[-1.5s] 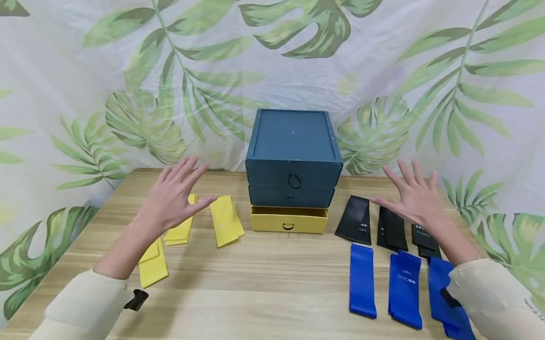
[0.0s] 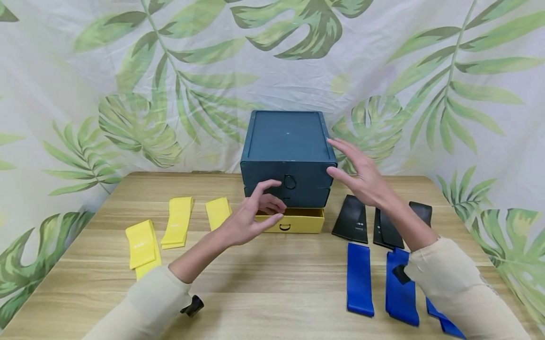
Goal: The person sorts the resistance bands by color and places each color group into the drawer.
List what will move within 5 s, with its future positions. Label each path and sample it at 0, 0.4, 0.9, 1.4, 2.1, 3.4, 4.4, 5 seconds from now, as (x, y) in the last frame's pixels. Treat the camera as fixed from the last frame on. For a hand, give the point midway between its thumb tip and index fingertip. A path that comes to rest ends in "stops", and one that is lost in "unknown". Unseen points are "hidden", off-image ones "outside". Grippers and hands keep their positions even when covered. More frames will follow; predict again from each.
teal drawer with ring handle: (289, 176) (289, 176) (289, 173) (289, 174) (288, 174) (290, 192) stops
left hand: (273, 201) (280, 196) (281, 191) (281, 190) (280, 190) (268, 211) (211, 197) (207, 199)

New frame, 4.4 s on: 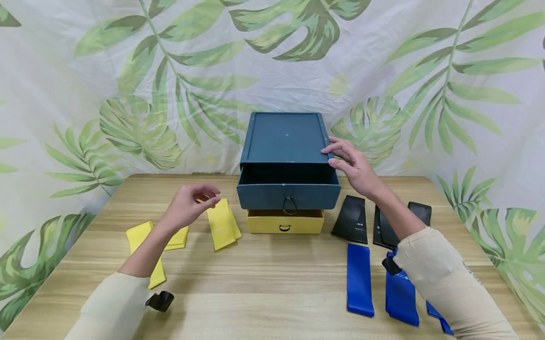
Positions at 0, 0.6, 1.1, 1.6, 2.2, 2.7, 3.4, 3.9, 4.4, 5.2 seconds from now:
bunch of yellow resistance bands: (223, 225) (223, 225) (225, 219) (219, 212) (222, 179) (224, 154) (265, 131) (295, 131) (314, 147) (320, 155)
left hand: (211, 198) (207, 200) (208, 202) (208, 192) (202, 163) (200, 136) (237, 100) (279, 102) (299, 126) (307, 133)

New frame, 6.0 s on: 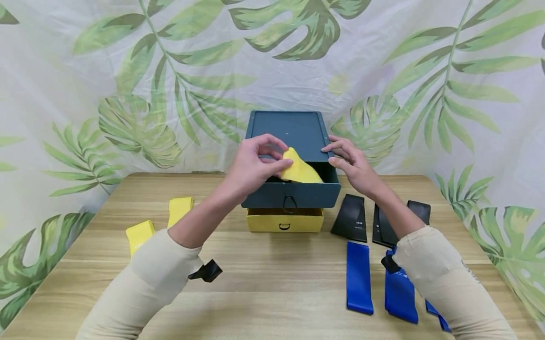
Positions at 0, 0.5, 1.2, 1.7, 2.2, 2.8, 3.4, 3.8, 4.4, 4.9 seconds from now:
bunch of yellow resistance bands: (299, 170) (285, 172) (280, 176) (283, 179) stops
bunch of yellow resistance bands: (180, 210) (180, 210) (180, 210) (180, 210) (180, 210) (180, 210) (179, 223) (179, 220) (198, 205) (205, 194)
left hand: (281, 158) (263, 162) (254, 172) (245, 161) (201, 162) (182, 185) (177, 199) (176, 196) (184, 185) (188, 176)

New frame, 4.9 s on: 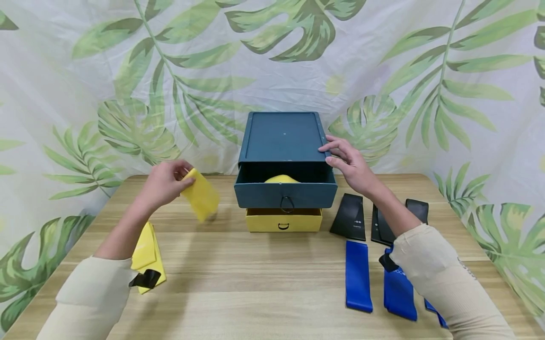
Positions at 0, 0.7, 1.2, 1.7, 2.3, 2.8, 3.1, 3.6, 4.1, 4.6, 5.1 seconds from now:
bunch of yellow resistance bands: (202, 195) (213, 176) (217, 165) (223, 144) (256, 129) (289, 133) (304, 134) (317, 146) (312, 146) (313, 144) (311, 152)
left hand: (187, 178) (195, 159) (199, 143) (197, 117) (227, 100) (265, 103) (284, 106) (300, 117) (289, 115) (293, 114) (297, 128)

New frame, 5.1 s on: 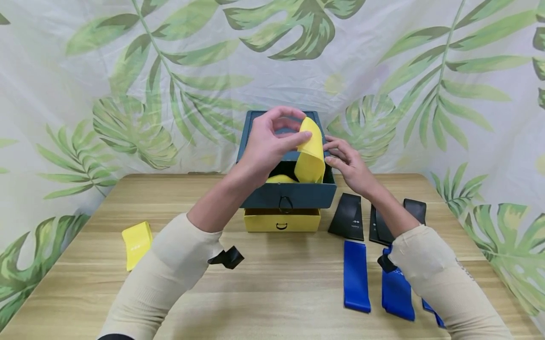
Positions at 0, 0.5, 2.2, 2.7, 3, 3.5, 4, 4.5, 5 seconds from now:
bunch of yellow resistance bands: (311, 152) (297, 163) (276, 179) stops
bunch of yellow resistance bands: (137, 244) (137, 244) (137, 244) (137, 244) (137, 244) (137, 244) (137, 244) (137, 244) (152, 237)
left hand: (296, 128) (276, 148) (251, 172) (242, 165) (212, 159) (162, 188) (138, 197) (134, 217) unknown

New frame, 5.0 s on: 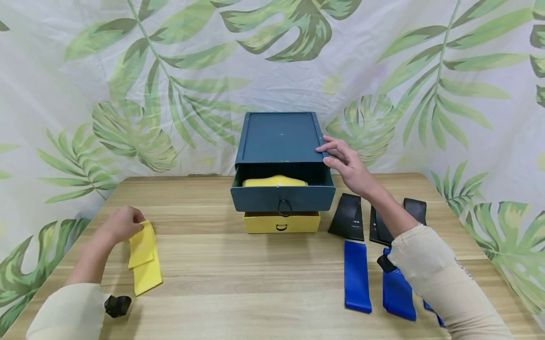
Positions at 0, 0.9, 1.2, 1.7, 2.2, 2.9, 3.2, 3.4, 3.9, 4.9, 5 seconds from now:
bunch of yellow resistance bands: (158, 247) (187, 219) (195, 213) (202, 206) (207, 189) (212, 171) (215, 148) (230, 140) (273, 127) (319, 134) (320, 138)

